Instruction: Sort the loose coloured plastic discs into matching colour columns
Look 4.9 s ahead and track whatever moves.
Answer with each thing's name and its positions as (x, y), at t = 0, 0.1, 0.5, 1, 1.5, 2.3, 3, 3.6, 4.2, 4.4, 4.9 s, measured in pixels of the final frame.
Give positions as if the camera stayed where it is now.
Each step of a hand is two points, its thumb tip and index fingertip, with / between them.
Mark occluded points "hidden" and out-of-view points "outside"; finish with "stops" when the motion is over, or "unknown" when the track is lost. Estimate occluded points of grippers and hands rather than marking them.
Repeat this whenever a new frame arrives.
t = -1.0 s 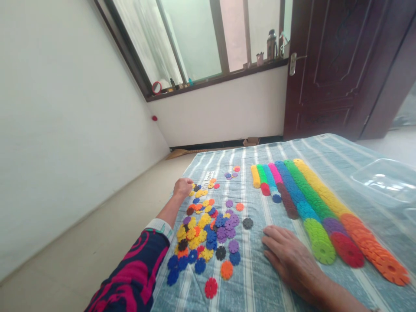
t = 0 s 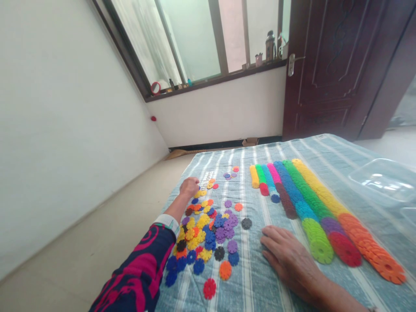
red plastic disc: (215, 186) (215, 186) (215, 186) (215, 186) (220, 183) (267, 191) (266, 190) (265, 189) (265, 189) (265, 189) hidden
red plastic disc: hidden hidden hidden hidden hidden hidden hidden hidden hidden (251, 178) (266, 189)
left hand: (197, 188)/(201, 185) (197, 188)/(201, 186) (194, 186)/(197, 185) (216, 187)/(216, 188) (220, 183)/(220, 187) (264, 190)/(263, 191) (265, 192)/(262, 189) (234, 169)/(237, 168) unknown

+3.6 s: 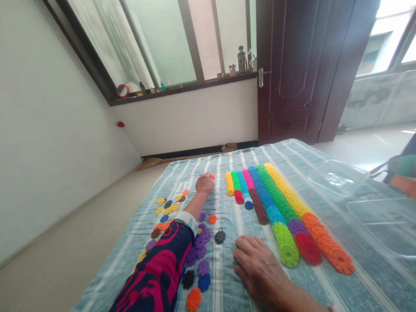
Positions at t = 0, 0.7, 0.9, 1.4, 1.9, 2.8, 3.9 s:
red plastic disc: hidden hidden (226, 189) (240, 200) (239, 202) (241, 205) (241, 205)
red plastic disc: (187, 235) (187, 235) (187, 235) (187, 235) (187, 235) (187, 235) (209, 216)

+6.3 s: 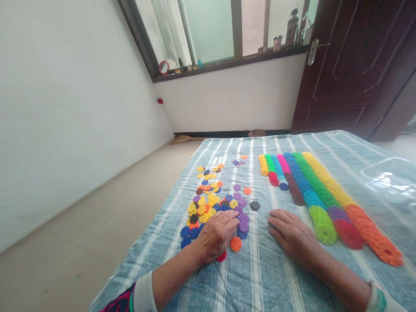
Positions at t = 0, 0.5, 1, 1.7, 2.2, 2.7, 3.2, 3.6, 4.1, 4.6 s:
red plastic disc: hidden hidden hidden (209, 225) (240, 197) (274, 179) (274, 179) (273, 179) (276, 183) (276, 183)
left hand: (234, 228)/(240, 225) (209, 200)/(215, 194) (200, 222)/(207, 216) (205, 229)/(210, 226) (235, 197)/(237, 198) (269, 180)/(271, 182) (269, 178)/(272, 179) (267, 180)/(267, 178) (265, 179)/(266, 179) (227, 189)/(227, 193)

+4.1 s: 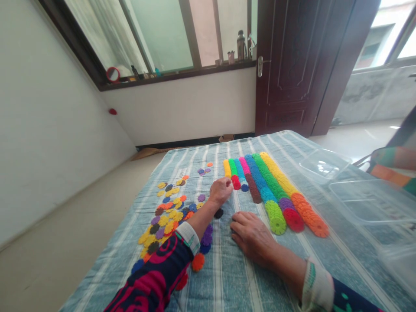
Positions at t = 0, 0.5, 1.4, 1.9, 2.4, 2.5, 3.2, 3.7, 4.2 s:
red plastic disc: hidden hidden hidden (166, 234) (170, 227) (171, 228) (186, 209) (233, 189) (237, 187)
left hand: (230, 187)/(232, 187) (190, 207)/(192, 210) (165, 239)/(168, 237) (168, 231)/(171, 235) (168, 228)/(174, 224) (169, 229)/(174, 226) (187, 208)/(185, 210) (232, 190)/(231, 191) (235, 187)/(236, 187)

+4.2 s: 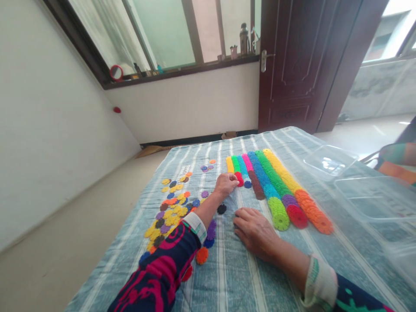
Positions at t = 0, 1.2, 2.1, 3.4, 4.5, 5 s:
red plastic disc: (188, 274) (187, 276) (238, 188) (240, 183) (241, 187) (241, 187)
left hand: (238, 183)/(238, 184) (188, 267)/(187, 266) (234, 189)/(235, 191) (240, 186)/(238, 185) (167, 233)/(162, 239) (158, 259)/(154, 258)

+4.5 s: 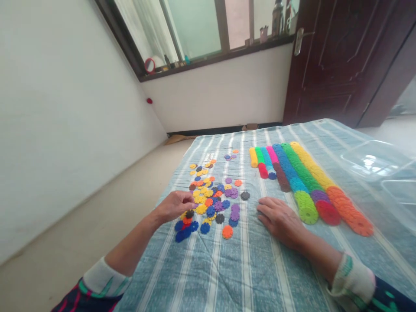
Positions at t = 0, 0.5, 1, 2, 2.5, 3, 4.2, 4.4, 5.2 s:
red plastic disc: (187, 222) (187, 222) (188, 224) (254, 176) (262, 172) stops
left hand: (195, 205)/(191, 210) (188, 225)/(185, 224) (186, 231)/(183, 229) (252, 177)/(251, 178) (259, 171)/(261, 172) (261, 174)/(259, 175) (196, 186)/(195, 188) stops
right hand: (261, 214)/(259, 217) (261, 215)/(258, 216) (261, 215)/(258, 216) (257, 214)/(258, 215) (256, 214)/(257, 213) (255, 214)/(257, 213) (258, 206)/(257, 211) (251, 196)/(250, 198) (247, 197)/(245, 196)

